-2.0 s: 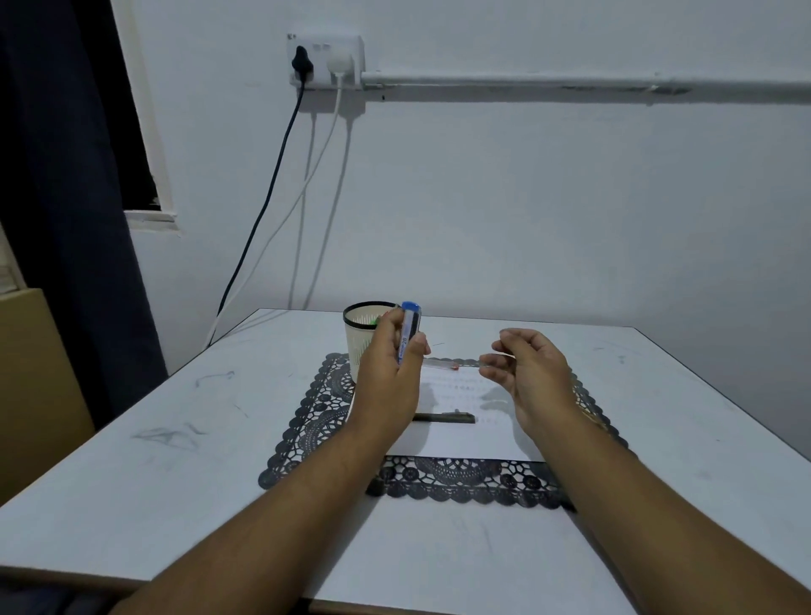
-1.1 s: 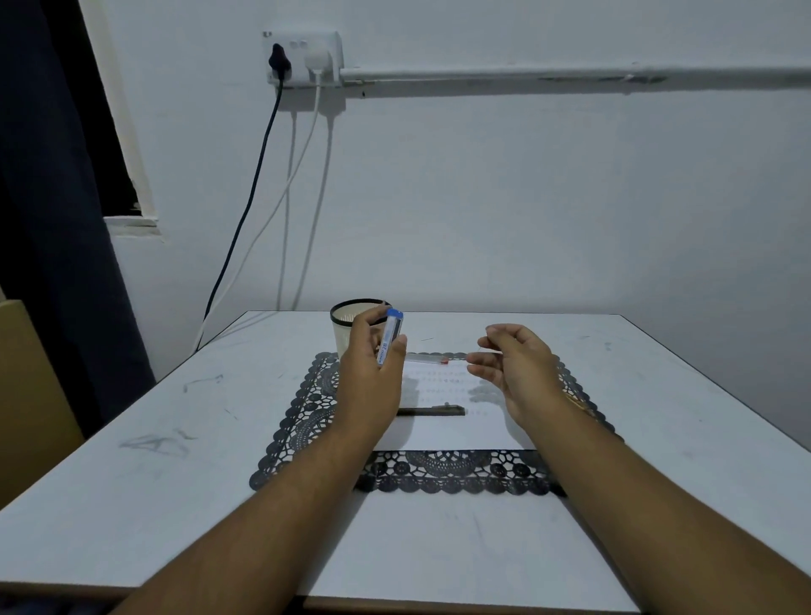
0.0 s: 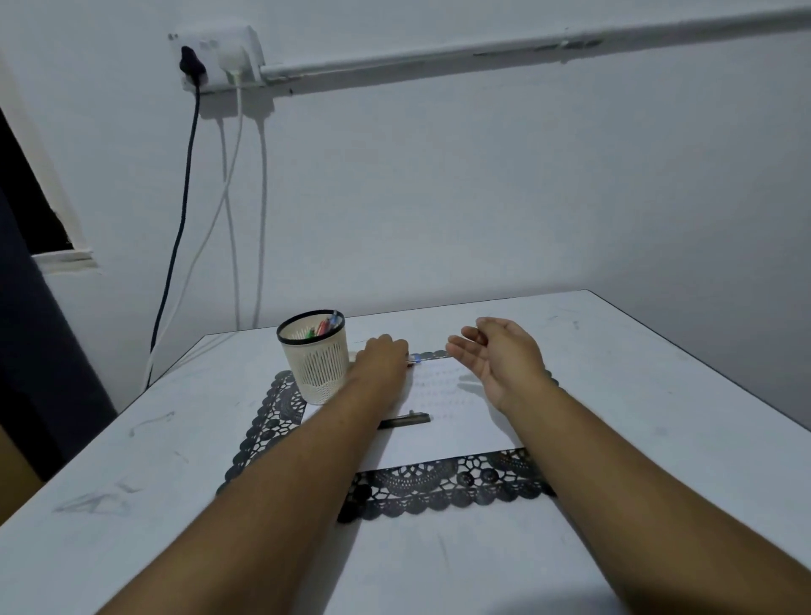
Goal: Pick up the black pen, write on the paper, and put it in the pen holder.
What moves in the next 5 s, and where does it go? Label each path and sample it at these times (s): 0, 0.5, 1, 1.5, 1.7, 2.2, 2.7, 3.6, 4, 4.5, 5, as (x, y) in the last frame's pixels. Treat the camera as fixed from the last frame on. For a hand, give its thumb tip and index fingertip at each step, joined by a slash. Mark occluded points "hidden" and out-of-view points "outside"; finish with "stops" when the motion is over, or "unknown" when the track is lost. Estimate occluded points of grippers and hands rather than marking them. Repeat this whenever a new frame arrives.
black pen: (398, 421) (398, 421) (393, 413) (388, 387) stops
clear lead case with blue cap: (408, 361) (390, 365) stops
left hand: (409, 360)/(403, 358) (401, 384)/(403, 386) (383, 413)/(386, 417) (378, 395)/(381, 397) (378, 395)/(380, 396) (378, 392)/(380, 391) stops
right hand: (477, 324)/(474, 323) (463, 334)/(469, 325) (456, 346)/(455, 337) (445, 342)/(443, 333) (439, 341)/(439, 333) (435, 339)/(436, 333) (436, 333)/(437, 332) (439, 331)/(438, 328) (435, 337)/(435, 330) (440, 339)/(435, 333) (440, 341)/(439, 319)

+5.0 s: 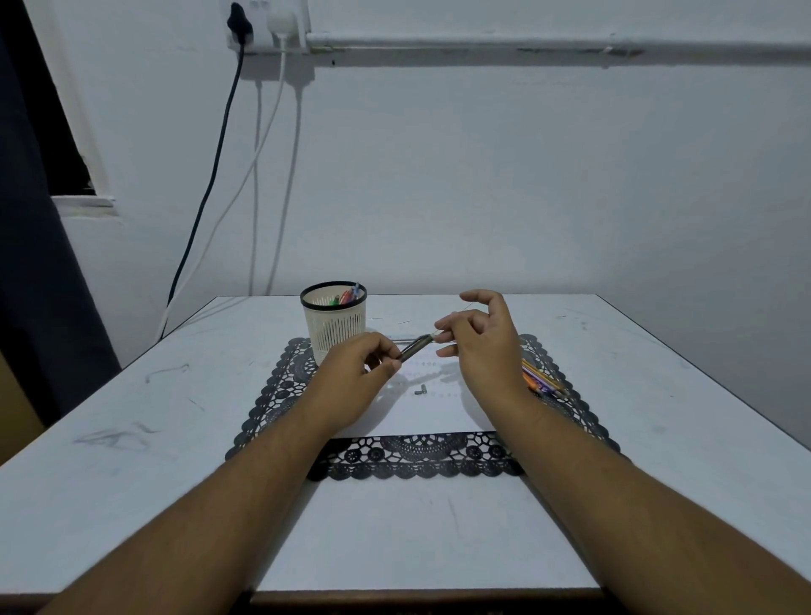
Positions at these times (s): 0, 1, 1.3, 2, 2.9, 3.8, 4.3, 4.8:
right hand: (459, 320)/(461, 299) (453, 322)/(455, 302) (452, 320)/(455, 301) (450, 321)/(456, 300) (438, 323)/(428, 318) (425, 385)/(420, 387) (417, 384)/(416, 385) (434, 360)/(429, 365)

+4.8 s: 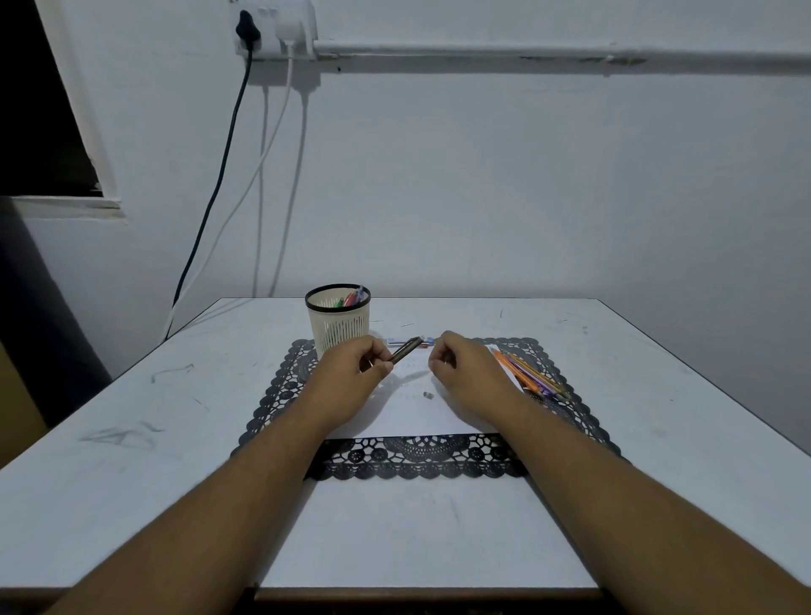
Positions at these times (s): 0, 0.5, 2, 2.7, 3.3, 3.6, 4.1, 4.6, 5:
black pen: (393, 358) (396, 362) (378, 362) (389, 363) (395, 362) (397, 360) (400, 359) (404, 352) (446, 333)
small gray pen end cap: (428, 394) (428, 394) (386, 410) (437, 339) (420, 347) hidden hidden hidden hidden
left hand: (387, 364)/(390, 365) (390, 367)/(393, 370) (374, 367)/(376, 368) (383, 367)/(385, 369) (388, 368)/(392, 369) (389, 365)/(393, 365) (391, 365)/(395, 365) (402, 361)/(403, 357) (417, 379)/(413, 381)
right hand: (436, 363)/(432, 367) (434, 340)/(432, 338) (386, 403)/(395, 407) (445, 335)/(437, 342) (424, 343)/(425, 339) (426, 342)/(425, 343) (429, 339)/(431, 348) (419, 340)/(412, 335) (462, 300)/(450, 308)

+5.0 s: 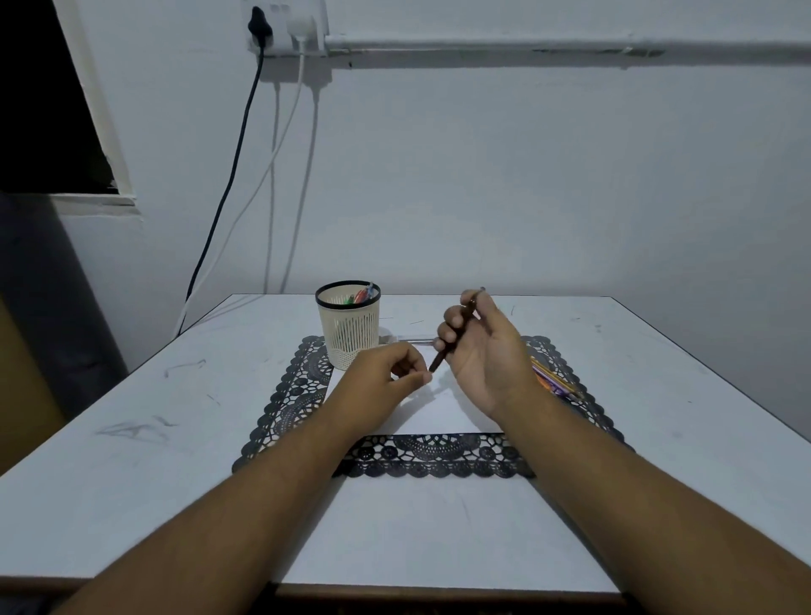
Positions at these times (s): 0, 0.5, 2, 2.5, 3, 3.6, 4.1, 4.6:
black pen: (456, 331) (465, 334) (466, 337) (467, 334) (467, 337) (462, 329) (513, 316) (577, 315)
left hand: (427, 376)/(423, 378) (423, 376)/(425, 380) (426, 378)/(424, 383) (425, 376)/(425, 382) (426, 378)/(425, 384) (416, 357)/(417, 366) (384, 338)/(394, 355) (361, 332)/(377, 347)
right hand: (472, 297)/(460, 306) (494, 302)/(490, 325) (495, 304)/(493, 329) (497, 303)/(496, 327) (495, 306)/(496, 328) (493, 293)/(477, 313) (499, 309)/(501, 313) (551, 302)/(547, 308)

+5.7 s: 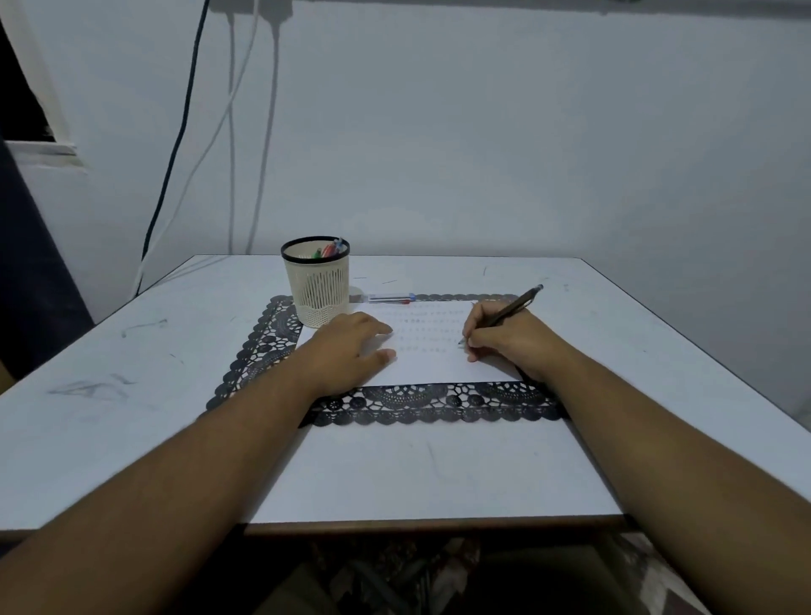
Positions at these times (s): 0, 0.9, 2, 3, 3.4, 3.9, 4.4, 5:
right hand: (471, 343)/(467, 339) (471, 341)/(474, 340) (471, 344)/(474, 341) (478, 340)/(486, 340) (487, 338)/(495, 339) (484, 340)/(491, 340) (485, 341)/(490, 341) (490, 338)/(498, 341)

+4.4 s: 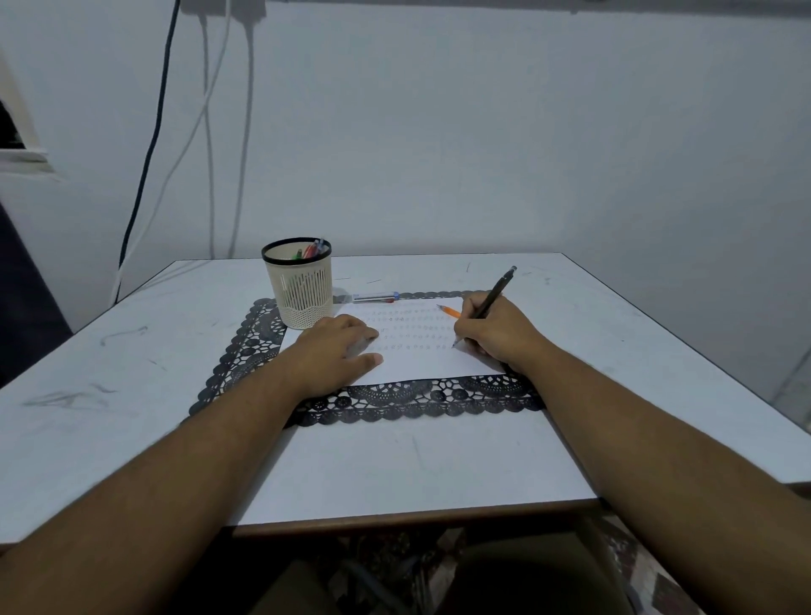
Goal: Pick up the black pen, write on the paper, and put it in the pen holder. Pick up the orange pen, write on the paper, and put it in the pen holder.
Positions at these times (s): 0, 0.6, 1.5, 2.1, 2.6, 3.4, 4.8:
black pen: (487, 303) (490, 301) (508, 299) (449, 295) (367, 209) hidden (310, 251)
left hand: (378, 353)/(377, 330) (377, 352)/(376, 330) (383, 355)/(382, 332) (313, 282)/(255, 236) (320, 301)/(263, 262) (312, 306)/(273, 270) (370, 346)/(369, 329)
right hand: (465, 332)/(469, 332) (469, 329)/(478, 331) (478, 320)/(483, 320) (436, 295)/(446, 283) (384, 188)/(383, 195) (303, 226)/(307, 243) (475, 318)/(484, 323)

